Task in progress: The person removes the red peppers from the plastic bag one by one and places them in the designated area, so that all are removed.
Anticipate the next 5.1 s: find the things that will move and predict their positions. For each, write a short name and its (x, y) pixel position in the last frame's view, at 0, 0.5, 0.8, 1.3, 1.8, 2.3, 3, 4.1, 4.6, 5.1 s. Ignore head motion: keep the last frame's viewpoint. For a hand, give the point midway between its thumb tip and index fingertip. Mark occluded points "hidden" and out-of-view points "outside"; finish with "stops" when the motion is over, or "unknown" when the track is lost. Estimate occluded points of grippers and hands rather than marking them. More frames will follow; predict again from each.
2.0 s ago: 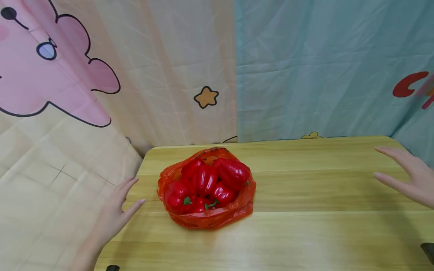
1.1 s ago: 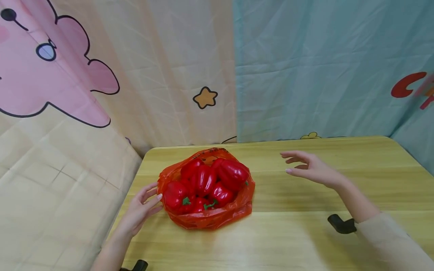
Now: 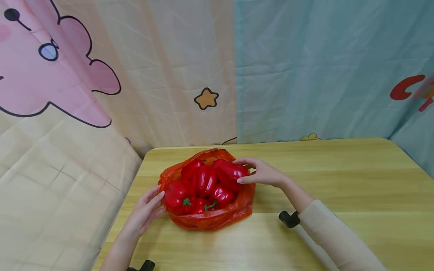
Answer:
red bell pepper: (233, 175) (233, 174) (235, 168) (247, 160) (259, 156) (267, 153) (269, 155) (264, 147) (262, 145) (261, 145)
right hand: (234, 173) (235, 171) (238, 165) (252, 156) (264, 153) (272, 149) (274, 151) (265, 144) (262, 141) (259, 141)

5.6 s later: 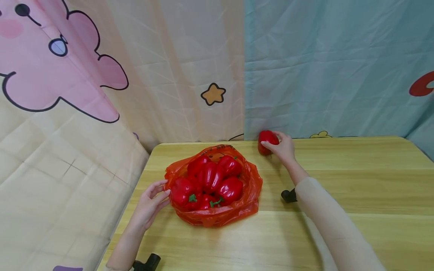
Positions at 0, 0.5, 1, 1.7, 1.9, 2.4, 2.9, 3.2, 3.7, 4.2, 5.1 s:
red bell pepper: (210, 177) (210, 177) (210, 177) (210, 177) (210, 177) (210, 177) (211, 177) (211, 177) (212, 176) (215, 173) (229, 163)
right hand: (268, 137) (262, 138) (242, 151) (218, 171) (214, 173) (209, 176) (208, 177) (208, 176) (208, 175) (212, 171) (230, 161)

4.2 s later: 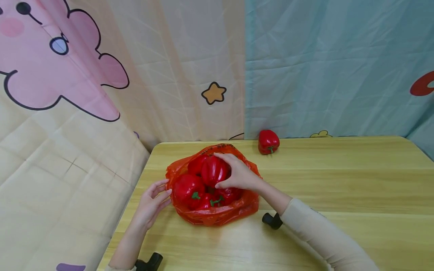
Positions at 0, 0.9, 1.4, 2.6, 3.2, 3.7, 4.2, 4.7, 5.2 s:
red bell pepper: (215, 172) (229, 162) (241, 157) (273, 153) (286, 157) (293, 159) (294, 162) (294, 155) (293, 148)
right hand: (213, 170) (230, 160) (242, 156) (274, 153) (287, 156) (295, 158) (295, 161) (295, 155) (294, 145)

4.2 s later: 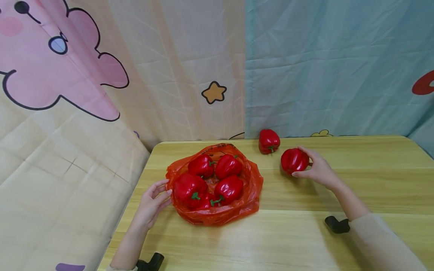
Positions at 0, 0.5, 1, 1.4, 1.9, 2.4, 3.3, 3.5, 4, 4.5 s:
red bell pepper: (294, 162) (294, 155) (293, 147) (291, 142) (289, 139) (289, 138) (287, 142) stops
right hand: (296, 161) (295, 154) (294, 145) (292, 140) (290, 138) (289, 137) (290, 137) (289, 137) (276, 142) (252, 154)

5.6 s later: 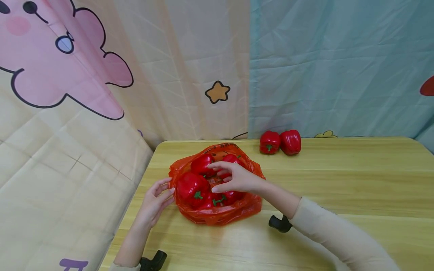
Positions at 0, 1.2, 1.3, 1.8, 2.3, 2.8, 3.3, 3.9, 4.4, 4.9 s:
red bell pepper: (193, 188) (193, 188) (193, 188) (191, 189) (191, 188) (193, 187) (197, 185) (201, 179) (210, 169) (226, 161)
right hand: (208, 179) (195, 182) (194, 182) (191, 179) (191, 179) (194, 178) (198, 175) (205, 169) (216, 160) (234, 151)

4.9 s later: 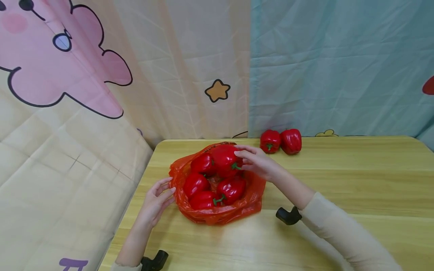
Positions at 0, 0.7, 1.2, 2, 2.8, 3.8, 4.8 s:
red bell pepper: (226, 160) (251, 150) (269, 149) (297, 152) (313, 159) (317, 155) (314, 148)
right hand: (234, 151) (260, 142) (279, 140) (308, 145) (325, 153) (327, 150) (322, 142)

